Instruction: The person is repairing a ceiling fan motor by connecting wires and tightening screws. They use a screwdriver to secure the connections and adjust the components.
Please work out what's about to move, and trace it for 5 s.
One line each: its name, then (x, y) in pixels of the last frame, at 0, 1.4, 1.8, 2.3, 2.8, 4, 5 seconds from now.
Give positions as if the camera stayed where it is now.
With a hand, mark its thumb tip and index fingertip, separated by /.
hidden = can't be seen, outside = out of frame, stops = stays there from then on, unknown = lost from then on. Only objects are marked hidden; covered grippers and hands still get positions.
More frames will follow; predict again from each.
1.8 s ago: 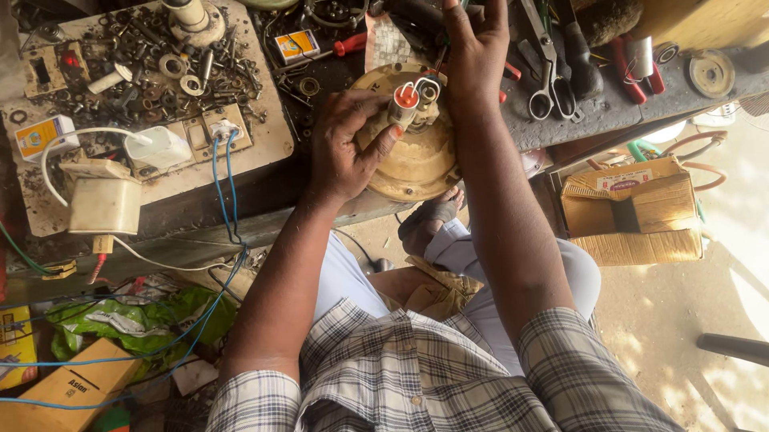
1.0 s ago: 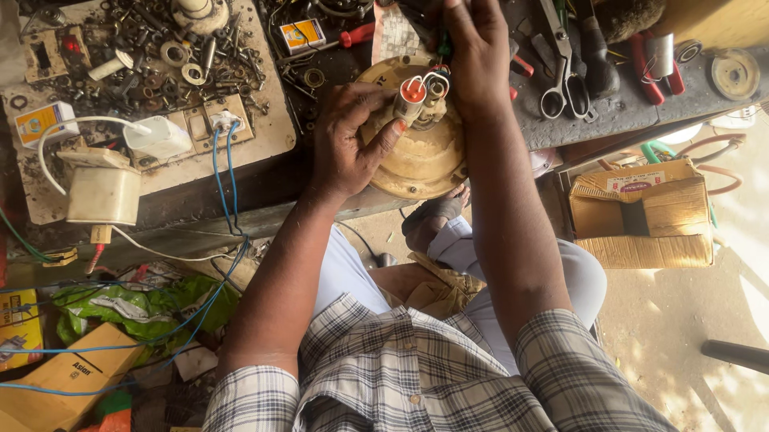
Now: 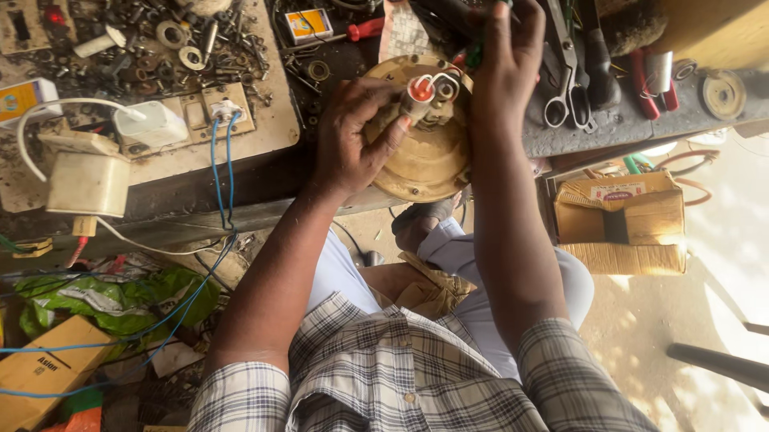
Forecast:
green-handled screwdriver: (475, 55) hidden hidden (473, 148) (444, 146) (482, 148) (457, 154)
left hand: (406, 119)/(403, 91) (407, 120)/(403, 78) (413, 120)/(402, 74) (457, 139)/(405, 43) (438, 136)/(393, 49) (428, 135)/(396, 46) (434, 150)/(385, 45)
right hand: (507, 8)/outside outside (565, 67)/(597, 30) (497, 159)/(533, 137) (466, 159)/(475, 146) (491, 158)/(508, 142) (460, 181)/(467, 163)

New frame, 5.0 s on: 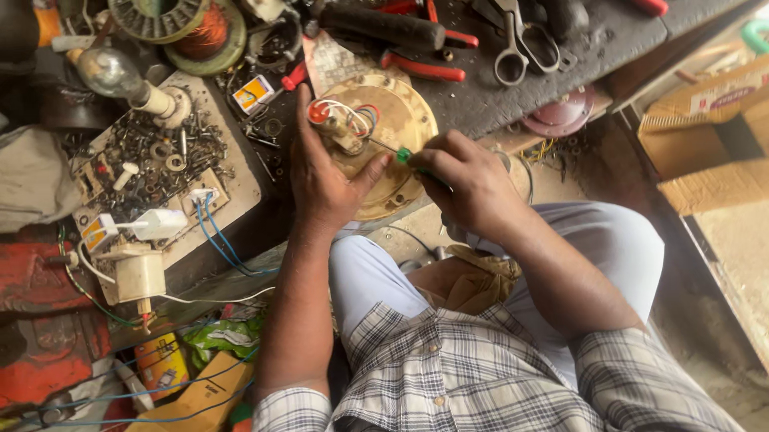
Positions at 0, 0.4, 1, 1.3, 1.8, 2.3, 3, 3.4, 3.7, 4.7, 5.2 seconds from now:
green-handled screwdriver: (406, 156) (412, 142) (419, 160) (417, 168) (409, 179) (406, 181) (404, 186) (421, 162) (420, 158) (423, 153) (423, 151)
left hand: (390, 157)/(297, 88) (383, 153)/(296, 90) (378, 153)/(297, 95) (378, 153)/(297, 92) (379, 152)/(298, 92) (377, 152)/(298, 94) (355, 158)/(291, 107) (356, 155)/(288, 107) (356, 157)/(287, 110) (355, 157)/(288, 116) (354, 157)/(288, 117)
right hand: (423, 180)/(417, 161) (425, 155)/(426, 140) (433, 171)/(439, 154) (429, 186)/(432, 172) (423, 202)/(421, 189) (421, 204)/(418, 191) (411, 204)/(418, 183) (434, 176)/(450, 143) (432, 159)/(460, 118) (435, 163)/(468, 111) (433, 152)/(466, 104)

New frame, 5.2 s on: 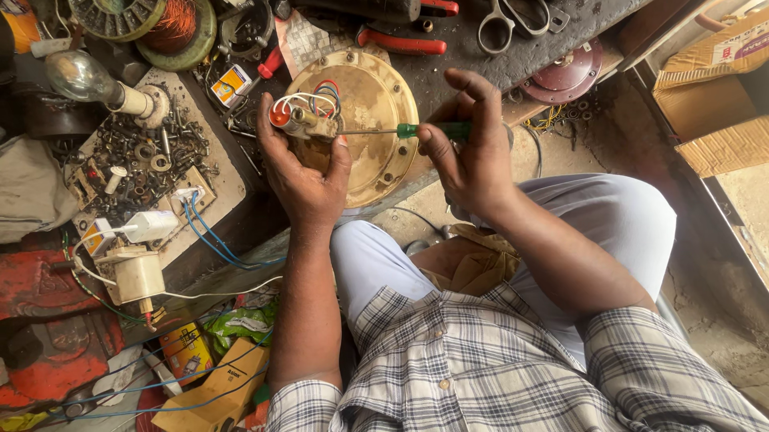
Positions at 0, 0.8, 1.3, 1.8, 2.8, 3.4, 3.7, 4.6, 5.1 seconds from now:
cream ceiling fan motor: (348, 128) (348, 129) (348, 128) (348, 127) (317, 75) (326, 78) (335, 75) stops
green-handled screwdriver: (406, 131) (405, 126) (405, 130) (406, 128) (382, 59) (408, 56) (416, 46) (470, 48) (371, 50)
left hand: (338, 141)/(264, 105) (338, 141)/(262, 105) (338, 141)/(260, 106) (336, 142)/(262, 107) (314, 73)/(225, 30) (340, 70)/(255, 43) (342, 67)/(268, 42) (345, 62)/(281, 42) unknown
right hand: (418, 131)/(448, 76) (419, 135)/(434, 91) (423, 140)/(433, 102) (419, 141)/(434, 103) (401, 35)/(403, 42) (421, 56)/(429, 25) (440, 47)/(447, 13) (457, 14)/outside (340, 49)/(346, 48)

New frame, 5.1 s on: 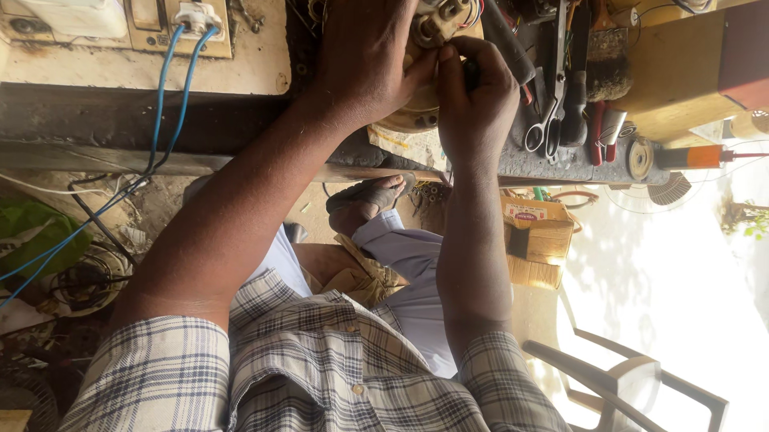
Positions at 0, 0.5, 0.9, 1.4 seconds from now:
green-handled screwdriver: (470, 74) (471, 69) (473, 69) (481, 96)
right hand: (448, 46)/(447, 48) (451, 47)/(447, 54) (453, 48)/(451, 53) (460, 80)/(466, 79)

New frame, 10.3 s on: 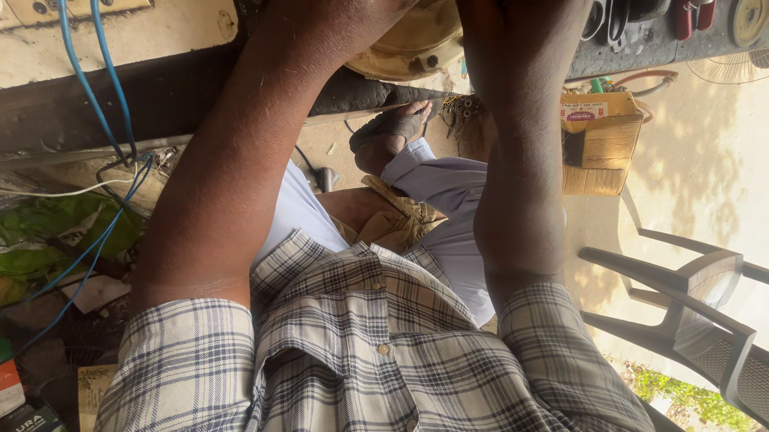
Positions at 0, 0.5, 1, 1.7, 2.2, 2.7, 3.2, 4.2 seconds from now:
green-handled screwdriver: hidden outside (538, 36) (502, 5) (521, 12) hidden hidden hidden
right hand: outside/(487, 1) outside (519, 35)/(531, 33) outside (511, 5)/(516, 8) (360, 97)/(343, 69) outside outside

